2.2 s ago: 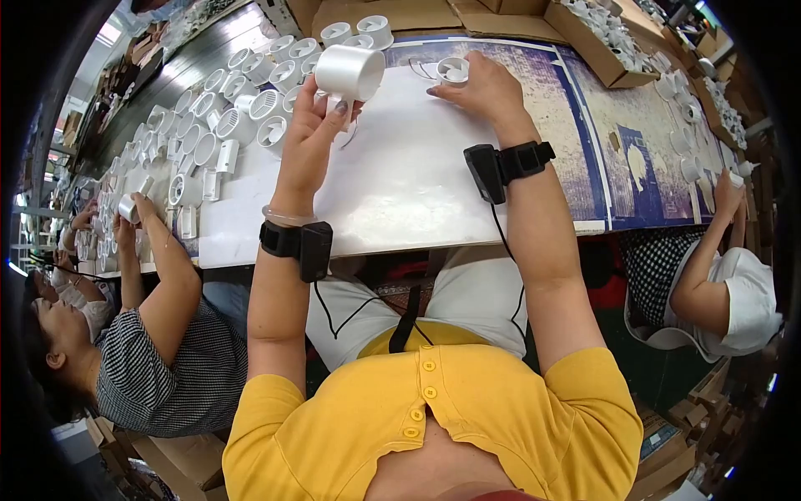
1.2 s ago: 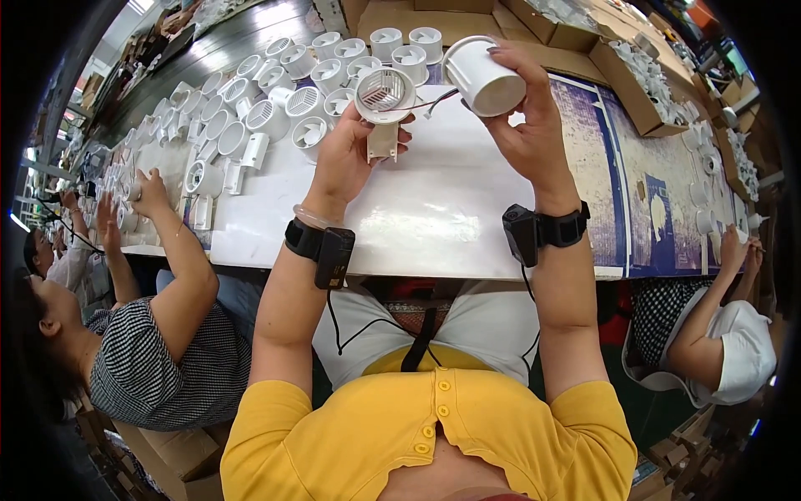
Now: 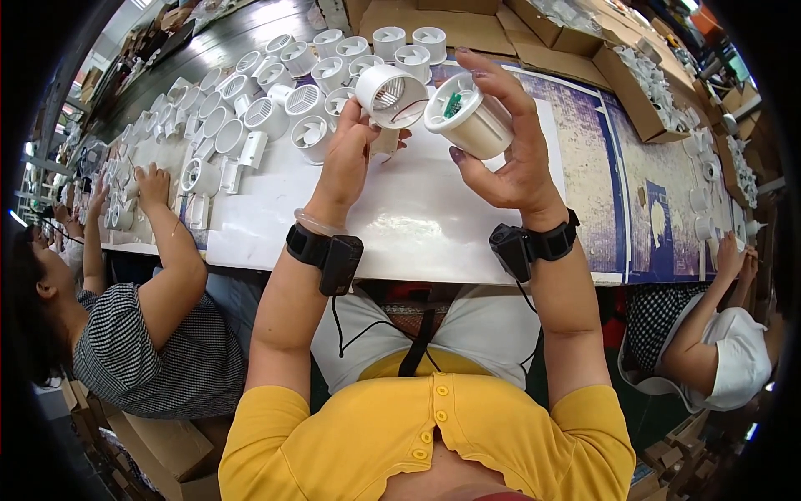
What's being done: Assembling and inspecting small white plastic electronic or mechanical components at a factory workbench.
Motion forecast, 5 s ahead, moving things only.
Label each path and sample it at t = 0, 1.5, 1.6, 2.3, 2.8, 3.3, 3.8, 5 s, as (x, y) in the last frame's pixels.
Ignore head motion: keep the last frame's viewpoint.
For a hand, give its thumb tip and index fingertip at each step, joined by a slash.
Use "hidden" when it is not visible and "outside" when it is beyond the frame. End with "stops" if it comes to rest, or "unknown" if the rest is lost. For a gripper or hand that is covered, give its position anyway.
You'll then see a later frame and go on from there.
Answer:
white fan housing with grille and handle: (389, 100) (396, 98) (410, 110) (414, 119) (418, 119) (416, 112) (417, 104) (411, 106)
white cylindrical fan motor insert with wires: (468, 116) (446, 111) (459, 126) (457, 148) (461, 170) stops
left hand: (370, 130)/(384, 91) (395, 120)/(391, 101) (409, 132)/(402, 112) (413, 138)/(403, 121) (409, 139)/(405, 122) (408, 141)/(411, 117) (406, 133)/(408, 107) (406, 135)/(405, 104)
right hand: (468, 146)/(475, 78) (439, 136)/(451, 72) (451, 148)/(456, 89) (441, 154)/(443, 130) (441, 144)/(445, 135) (436, 124)/(440, 115) (447, 119)/(439, 100) (434, 125)/(435, 118)

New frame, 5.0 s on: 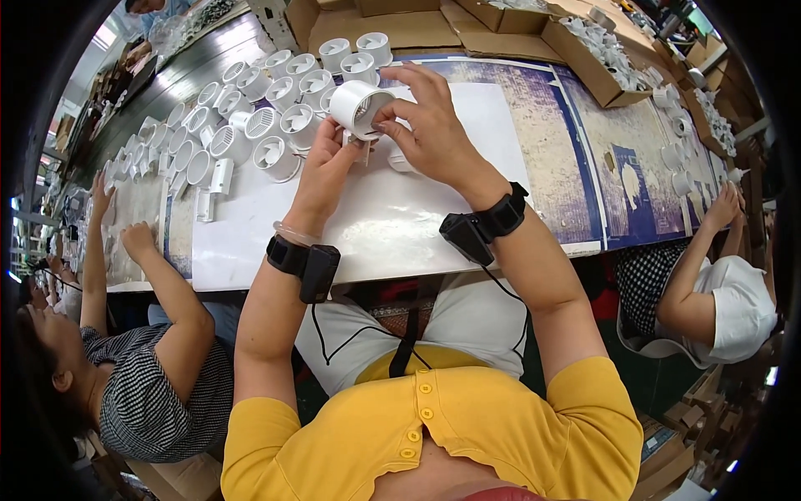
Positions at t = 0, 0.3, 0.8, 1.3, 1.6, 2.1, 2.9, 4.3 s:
white fan housing with grille and handle: (358, 111) (367, 116) (370, 122) (375, 123) (375, 121) (376, 121) (371, 121) (359, 117)
white cylindrical fan motor insert with wires: (403, 158) (403, 158) (403, 158) (403, 158) (403, 158) (403, 158) (403, 158) (393, 121)
left hand: (358, 140)/(354, 111) (365, 146)/(362, 113) (364, 148)/(363, 117) (367, 143)/(367, 119) (370, 144)/(372, 124) (374, 143)/(376, 120) (368, 144)/(373, 125) (369, 139)/(361, 114)
right hand: (382, 126)/(381, 119) (382, 135)/(375, 124) (384, 140)/(375, 133) (388, 139)/(379, 134) (398, 145)/(385, 137) (397, 142)/(388, 132) (393, 146)/(384, 138) (430, 129)/(417, 90)

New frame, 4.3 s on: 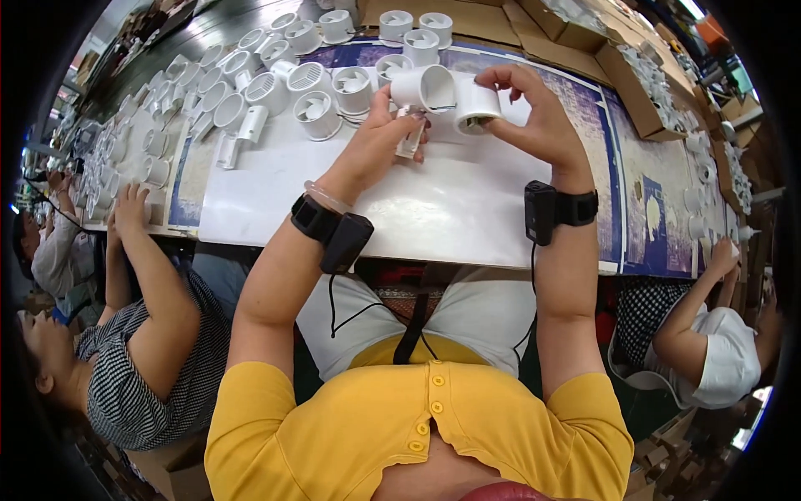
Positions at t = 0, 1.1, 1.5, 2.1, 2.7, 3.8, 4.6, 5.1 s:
white fan housing with grille and handle: (419, 93) (437, 126) (441, 125) (448, 124) (450, 125) (451, 134) (440, 141) (433, 140)
white cylindrical fan motor insert with wires: (473, 103) (468, 94) (467, 93) (459, 95) (456, 102) (471, 107) hidden hidden
left hand: (426, 117)/(420, 91) (434, 129)/(434, 125) (439, 127)/(427, 111) (440, 128)/(428, 122) (435, 144)/(434, 140) (417, 115)/(424, 110) (418, 79)/(443, 98) (413, 77)/(445, 97)
right hand: (490, 122)/(486, 80) (452, 108)/(455, 68) (447, 103)/(455, 66) (441, 104)/(456, 67) (458, 114)/(442, 83) (468, 130)/(445, 97) (438, 103)/(416, 92) (435, 107)/(417, 97)

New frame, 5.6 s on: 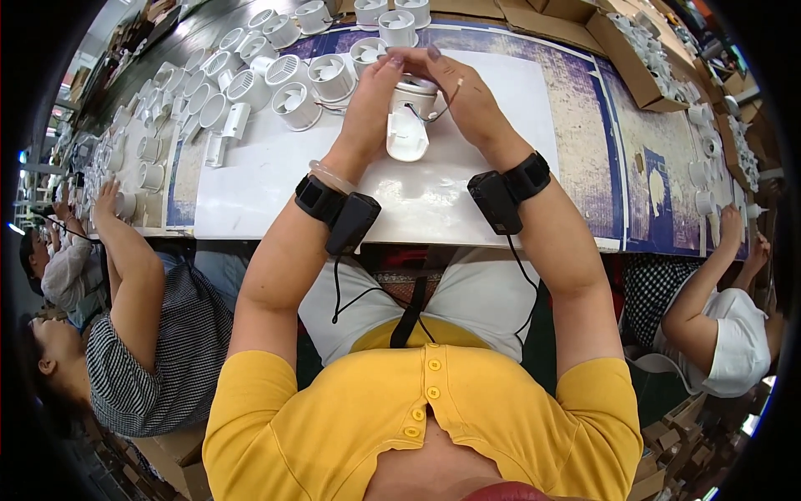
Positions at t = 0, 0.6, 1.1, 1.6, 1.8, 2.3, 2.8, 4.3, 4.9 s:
white fan housing with grille and handle: (411, 113) (404, 107) (401, 112) (423, 116) (429, 107) (424, 103) (424, 104) (433, 114) (418, 100)
white cylindrical fan motor insert with wires: (417, 85) (403, 77) (397, 78) hidden hidden hidden hidden hidden hidden
left hand: (381, 57)/(408, 63) (371, 59)/(398, 62) (371, 57)/(390, 59) (401, 69)/(421, 70) (440, 122)/(430, 69) (441, 126)/(426, 69) (442, 129)/(425, 72) (444, 136)/(439, 81) (430, 122)/(422, 65)
right hand: (420, 59)/(392, 58) (422, 85)/(407, 75) (415, 106)/(416, 98) (427, 79)/(430, 58) (437, 70)/(439, 51) (441, 82)/(439, 74) (443, 86)/(437, 72) (447, 94)/(454, 90) (447, 87)/(458, 94)

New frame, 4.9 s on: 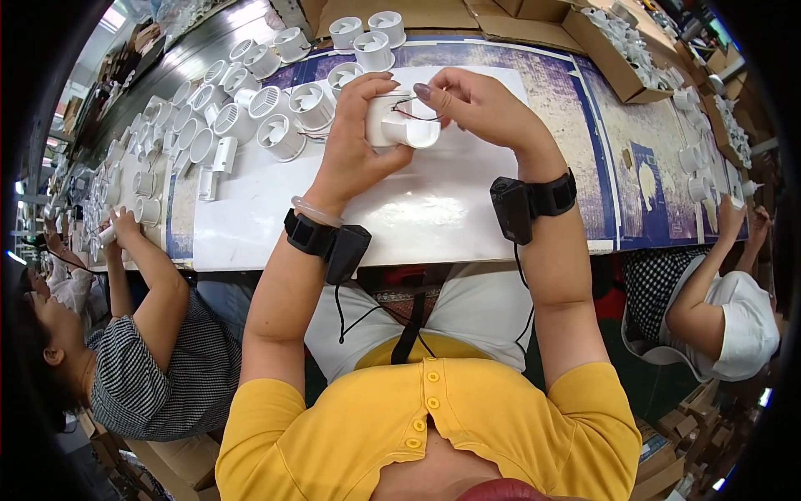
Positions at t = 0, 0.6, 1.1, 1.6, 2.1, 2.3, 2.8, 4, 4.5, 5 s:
white fan housing with grille and handle: (396, 121) (408, 135) (394, 125) (400, 127) (404, 127) (405, 130) (402, 119) (414, 129) (399, 115) (395, 103)
left hand: (410, 142)/(396, 86) (417, 153)/(413, 98) (412, 148)/(399, 83) (419, 154)/(409, 89) (417, 157)/(409, 94) (425, 155)/(410, 90) (428, 146)/(395, 77) (443, 150)/(386, 78) (435, 136)/(379, 74) (425, 126)/(375, 63)
right hand: (423, 106)/(435, 111) (429, 93)/(434, 110) (427, 101)/(408, 79) (415, 118)/(400, 104) (412, 106)/(401, 95) (413, 99)/(404, 89) (427, 62)/(405, 69) (406, 92)/(389, 94) (411, 82)/(391, 85) (419, 73)/(404, 61)

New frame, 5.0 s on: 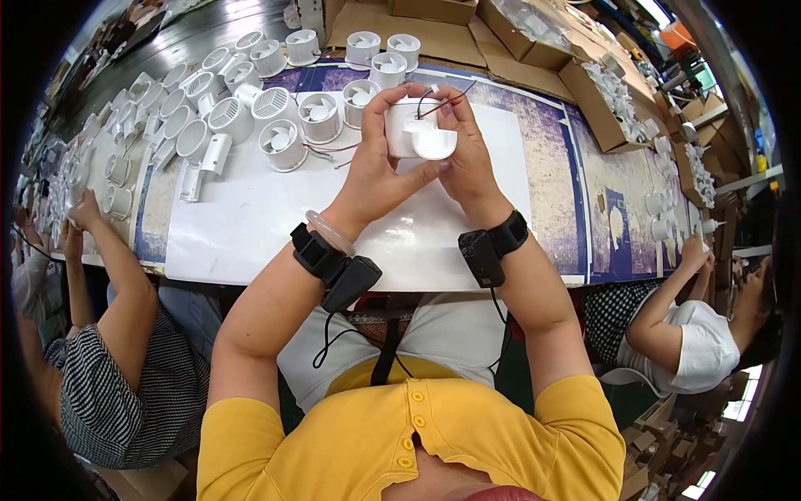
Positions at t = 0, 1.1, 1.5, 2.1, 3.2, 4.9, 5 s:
white fan housing with grille and handle: (414, 132) (406, 131) (410, 139) (422, 143) (428, 147) (428, 138) (426, 138)
left hand: (441, 160)/(403, 88) (439, 157)/(408, 95) (435, 160)/(409, 107) (445, 166)/(417, 113) (456, 174)/(422, 120) (450, 166)/(426, 106) (449, 166)/(425, 107)
right hand: (443, 107)/(428, 91) (427, 110)/(412, 104) (425, 122)/(412, 113) (436, 114)/(425, 117) (446, 106)/(436, 105) (445, 100)/(438, 92) (445, 100)/(438, 92)

